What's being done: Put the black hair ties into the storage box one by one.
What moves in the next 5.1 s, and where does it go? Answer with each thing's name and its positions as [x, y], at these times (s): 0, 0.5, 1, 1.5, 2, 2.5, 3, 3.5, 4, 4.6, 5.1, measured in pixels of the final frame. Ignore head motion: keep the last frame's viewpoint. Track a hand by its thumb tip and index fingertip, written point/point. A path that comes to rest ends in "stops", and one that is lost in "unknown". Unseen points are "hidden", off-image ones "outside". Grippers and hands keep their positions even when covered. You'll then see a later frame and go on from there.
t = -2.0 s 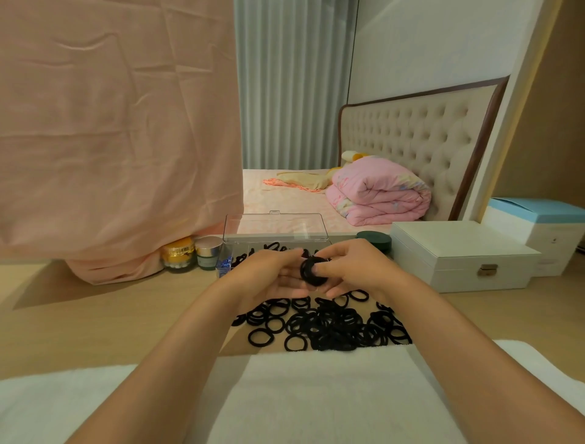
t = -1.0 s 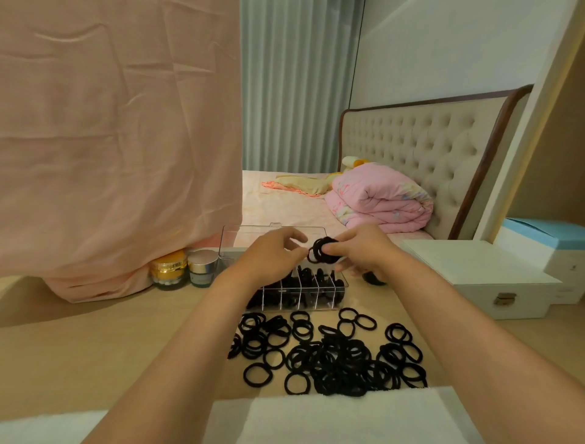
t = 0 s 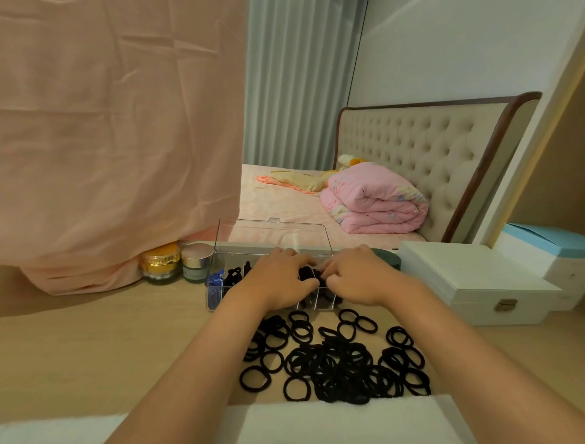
bunch of black hair ties: hidden hidden hidden hidden [338, 342] [329, 307] [332, 305] [326, 304] [310, 303] [322, 304] [315, 304]
left hand: [318, 277]/[320, 258] [338, 281]/[344, 263] [361, 374]/[362, 332] [331, 324]/[341, 315] [350, 360]/[355, 335] [331, 302]/[332, 307] [335, 301]/[339, 307] [327, 311]/[335, 300] [308, 304]/[314, 289] [331, 301]/[334, 292] [314, 305]/[319, 294]
right hand: [331, 279]/[326, 296] [374, 287]/[351, 288] [391, 377]/[364, 337] [384, 308]/[355, 305] [359, 340]/[347, 322] [358, 318]/[360, 329] [336, 300]/[329, 300] [332, 292]/[336, 299] [338, 329]/[338, 329] [330, 297]/[322, 306] [339, 305]/[335, 307]

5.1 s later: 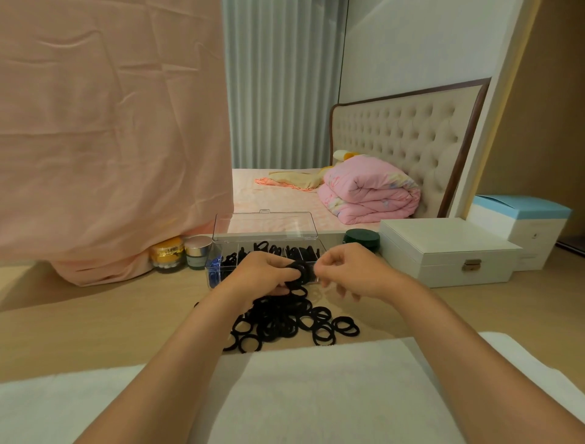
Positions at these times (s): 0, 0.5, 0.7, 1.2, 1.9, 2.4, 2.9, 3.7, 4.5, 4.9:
bunch of black hair ties: [298, 274] [300, 280] [300, 280] [304, 273] [307, 231] [302, 248] [303, 256] [305, 253] hidden hidden
left hand: [297, 274]/[301, 266] [300, 279]/[302, 267] [300, 277]/[302, 267] [300, 262]/[308, 265] [300, 231]/[299, 225] [285, 245]/[291, 235] [300, 252]/[307, 240] [299, 251]/[306, 240] [286, 300]/[300, 290] [308, 276]/[306, 269]
right hand: [317, 272]/[314, 274] [350, 319]/[346, 320] [347, 316]/[336, 316] [312, 268]/[307, 264] [310, 232]/[306, 228] [304, 244]/[305, 247] [313, 245]/[307, 252] [313, 248]/[307, 254] [319, 311]/[311, 309] [298, 280]/[298, 279]

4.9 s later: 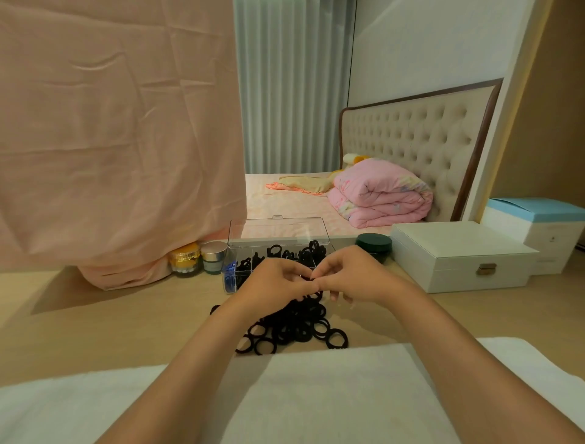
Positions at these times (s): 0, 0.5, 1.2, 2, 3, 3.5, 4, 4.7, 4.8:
bunch of black hair ties: [308, 277] [290, 289] [291, 300] [278, 287] [281, 279] [267, 284] [290, 280] [294, 273] [292, 261]
left hand: [321, 281]/[319, 274] [291, 284]/[298, 280] [282, 304]/[297, 301] [279, 284]/[274, 294] [275, 282]/[278, 277] [271, 285]/[272, 280] [288, 284]/[294, 280] [292, 280]/[291, 267] [292, 264]/[291, 254]
right hand: [311, 284]/[311, 283] [336, 327]/[334, 329] [315, 291]/[299, 292] [314, 297]/[305, 293] [302, 279]/[297, 274] [298, 292]/[292, 292] [289, 280]/[291, 266] [296, 275]/[292, 274] [295, 260]/[293, 259]

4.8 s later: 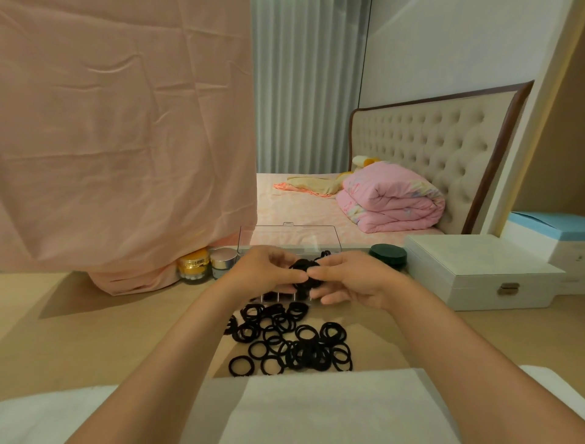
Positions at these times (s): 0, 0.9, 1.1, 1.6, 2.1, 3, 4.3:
bunch of black hair ties: [305, 275] [296, 270] [300, 269] [296, 269] [289, 272] [320, 272] [324, 269]
left hand: [306, 278]/[305, 267] [294, 267]/[300, 257] [294, 266]/[302, 258] [281, 264]/[293, 260] [276, 253]/[287, 252] [320, 264]/[330, 258] [325, 266]/[334, 262]
right hand: [308, 274]/[306, 272] [300, 268]/[297, 264] [314, 252]/[303, 250] [307, 260]/[303, 273] [301, 269]/[310, 286] [330, 269]/[327, 284] [332, 268]/[327, 282]

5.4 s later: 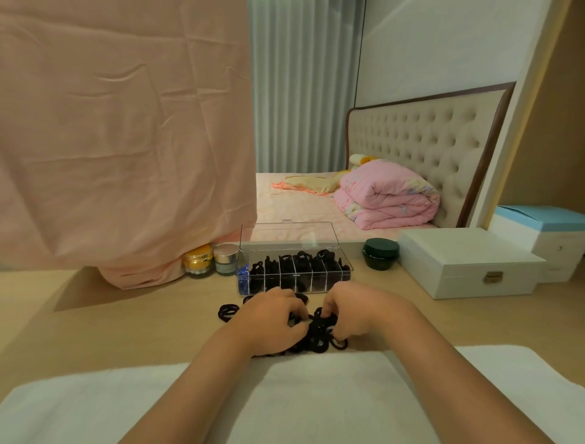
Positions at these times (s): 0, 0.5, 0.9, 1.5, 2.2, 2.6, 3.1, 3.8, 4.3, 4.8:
bunch of black hair ties: [325, 320] [324, 314] [316, 296] [333, 306] [329, 336] [357, 330] [343, 321] [317, 293] [307, 305] [299, 272]
bunch of black hair ties: hidden [293, 325] [291, 303] [291, 304] [299, 335] [300, 313] [313, 324] hidden hidden hidden
left hand: [309, 319]/[311, 313] [299, 330]/[309, 318] [291, 296]/[295, 303] [288, 300]/[297, 298] [304, 326]/[306, 327] [303, 307]/[310, 310] [316, 315]/[325, 315] [319, 287]/[323, 290] [306, 305]/[314, 300] [298, 278]/[305, 258]
right hand: [337, 333]/[319, 313] [326, 317]/[332, 320] [313, 293]/[315, 309] [332, 307]/[326, 310] [331, 326]/[322, 330] [358, 326]/[344, 325] [349, 319]/[338, 324] [321, 291]/[309, 287] [308, 304]/[301, 297] [298, 269]/[298, 265]

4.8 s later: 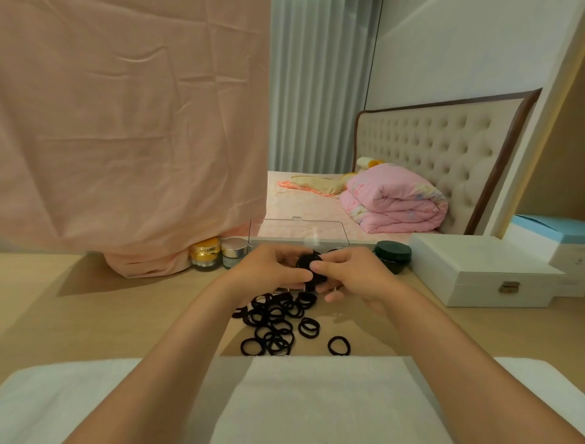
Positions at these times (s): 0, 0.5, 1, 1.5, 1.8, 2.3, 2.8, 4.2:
bunch of black hair ties: [311, 269] [275, 235] [268, 262] stops
bunch of black hair ties: hidden hidden hidden hidden hidden hidden [277, 325] [236, 303]
bunch of black hair ties: hidden hidden hidden hidden hidden hidden [309, 318] [276, 310]
left hand: [311, 274]/[318, 255] [260, 232]/[259, 223] [253, 256]/[258, 238] [251, 255]/[264, 242] [246, 252]/[256, 235] [283, 310]/[297, 310] [285, 329]/[288, 326] [236, 297]/[247, 296]
right hand: [311, 265]/[309, 262] [273, 234]/[277, 230] [266, 253]/[274, 250] [265, 251]/[271, 263] [269, 264]/[270, 274] [330, 336]/[322, 330] [311, 313]/[302, 311] [281, 306]/[264, 306]

